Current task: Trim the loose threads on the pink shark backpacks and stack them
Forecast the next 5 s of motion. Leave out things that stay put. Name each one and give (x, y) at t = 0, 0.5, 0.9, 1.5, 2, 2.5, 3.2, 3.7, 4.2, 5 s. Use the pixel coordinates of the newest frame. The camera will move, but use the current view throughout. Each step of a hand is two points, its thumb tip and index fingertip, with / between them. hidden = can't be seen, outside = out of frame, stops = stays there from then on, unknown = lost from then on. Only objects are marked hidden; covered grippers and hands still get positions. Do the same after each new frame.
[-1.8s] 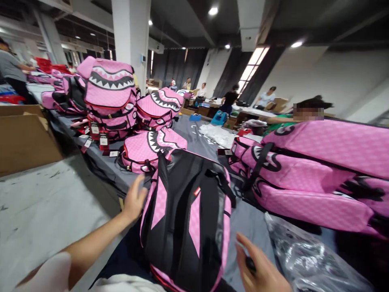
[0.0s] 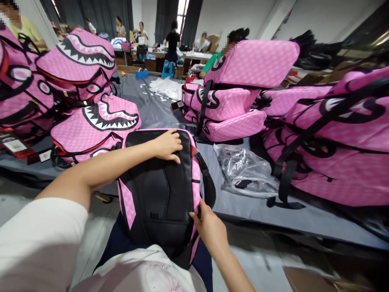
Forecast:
pink shark backpack: (161, 193) (161, 187) (160, 182) (159, 179) (158, 180) (156, 181) (158, 181) (158, 183) (157, 190) (165, 204)
green pen-shaped trimming tool: (208, 183) (206, 175) (213, 182) (201, 176) (204, 174) (202, 173) (202, 174) (204, 176) (215, 184) (191, 190)
left hand: (181, 161)/(177, 150) (177, 175)/(181, 161) (182, 178)/(181, 171) (183, 176)/(180, 173) (182, 176)/(180, 172) (183, 176)/(180, 173) (183, 176)/(180, 173) (183, 177)/(180, 174) (170, 174)/(169, 166) (164, 162)/(172, 144)
right hand: (195, 211)/(198, 200) (221, 169)/(205, 164) (206, 173)/(205, 178) (194, 171)/(196, 175) (194, 169)/(195, 174) (195, 167)/(194, 174) (195, 169)/(195, 174) (195, 170)/(195, 175) (202, 180)/(202, 178) (185, 184)/(180, 176)

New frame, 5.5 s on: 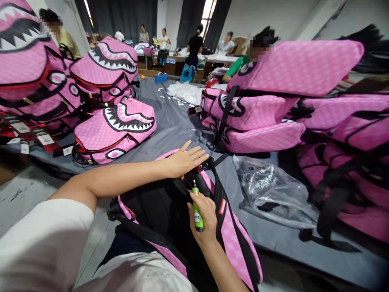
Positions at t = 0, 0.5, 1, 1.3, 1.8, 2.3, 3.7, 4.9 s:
pink shark backpack: (182, 219) (184, 222) (180, 215) (181, 215) (182, 215) (179, 212) (181, 208) (181, 207)
green pen-shaped trimming tool: (197, 208) (204, 206) (204, 191) (205, 195) (206, 194) (199, 191) stops
left hand: (183, 178)/(207, 156) (187, 180)/(208, 159) (189, 179)/(206, 158) (189, 180)/(209, 157) (192, 179)/(212, 158) (192, 175)/(208, 157) stops
right hand: (191, 205)/(190, 196) (195, 204)/(199, 191) (196, 190)/(193, 187) (197, 192)/(194, 187) (198, 192)/(195, 187) (196, 191)/(191, 184) stops

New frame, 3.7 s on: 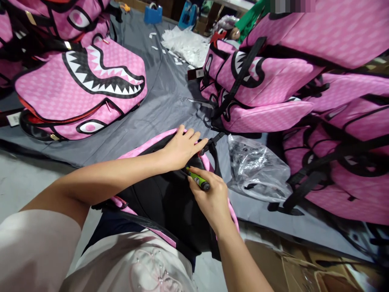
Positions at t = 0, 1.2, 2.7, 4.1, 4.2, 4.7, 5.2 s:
pink shark backpack: (173, 195) (174, 194) (173, 196) (181, 206) (181, 205) (183, 201) (185, 202)
green pen-shaped trimming tool: (198, 179) (199, 181) (198, 180) (189, 173) stops
left hand: (190, 158)/(207, 140) (189, 157)/(206, 139) (170, 162)/(201, 133) (169, 150)/(186, 124) stops
right hand: (192, 178)/(189, 171) (190, 177)/(190, 171) (194, 179)/(190, 172) (184, 171)/(180, 163) (182, 170)/(180, 162) (184, 170)/(183, 162) (185, 171)/(184, 162)

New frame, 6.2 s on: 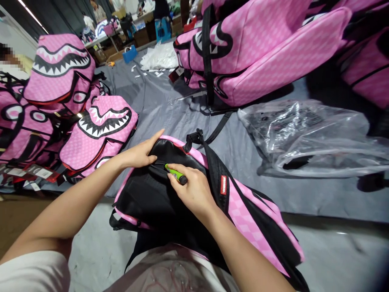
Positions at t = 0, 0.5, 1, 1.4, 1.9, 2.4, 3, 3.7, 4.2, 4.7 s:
pink shark backpack: (198, 209) (198, 209) (190, 209) (176, 205) (181, 206) (175, 210) (174, 223) (160, 219) (152, 217) (155, 220)
green pen-shaped trimming tool: (176, 174) (173, 171) (179, 174) (375, 181) (287, 160) (339, 171) (204, 164) (174, 166) (167, 160) (195, 178)
small dark and pink card: hidden hidden hidden hidden hidden (315, 165) (178, 160) hidden hidden hidden
left hand: (156, 158)/(164, 129) (156, 162)/(164, 129) (155, 161)/(164, 130) (156, 160)/(163, 131) (155, 160)/(162, 131) (156, 160)/(163, 131) (160, 161)/(161, 130) (150, 171)/(146, 160) (151, 172)/(146, 160) (150, 171)/(147, 163)
right hand: (170, 174)/(165, 166) (169, 172)/(164, 165) (169, 173)/(165, 167) (349, 174)/(338, 159) (291, 161)/(291, 163) (336, 174)/(328, 167) (189, 162)/(189, 163) (181, 168)/(172, 168) (165, 163)/(159, 160) (196, 173)/(191, 174)

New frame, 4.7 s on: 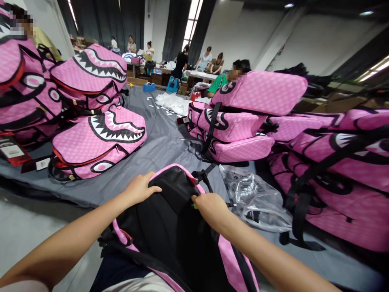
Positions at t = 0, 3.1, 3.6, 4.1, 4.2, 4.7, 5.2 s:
pink shark backpack: (177, 231) (200, 128) stops
pink shark backpack: (98, 144) (101, 141) (101, 146) (148, 185) (165, 197) (170, 212) (170, 215)
green pen-shaped trimming tool: (195, 205) hidden hidden (239, 256) (234, 241) (204, 216) (215, 231)
left hand: (160, 188)/(156, 180) (118, 159)/(113, 148) (123, 141)/(118, 135) (101, 169)/(105, 172) (117, 188)/(118, 184) (163, 253)/(174, 236) (213, 205)/(209, 194)

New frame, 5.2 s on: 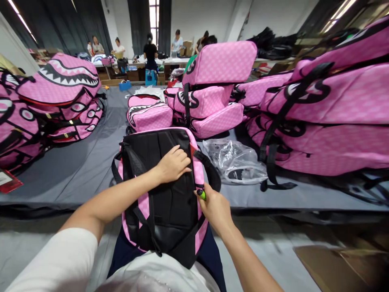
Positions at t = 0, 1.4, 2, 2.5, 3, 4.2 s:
pink shark backpack: (163, 193) (164, 185) stops
green pen-shaped trimming tool: (201, 194) (210, 177) (204, 175) (207, 174) (206, 174) (209, 176)
left hand: (192, 172)/(189, 164) (185, 179)/(184, 175) (185, 178)/(184, 174) (185, 178)/(184, 174) stops
right hand: (198, 191)/(199, 188) (197, 173)/(199, 177) (192, 172)/(194, 176) stops

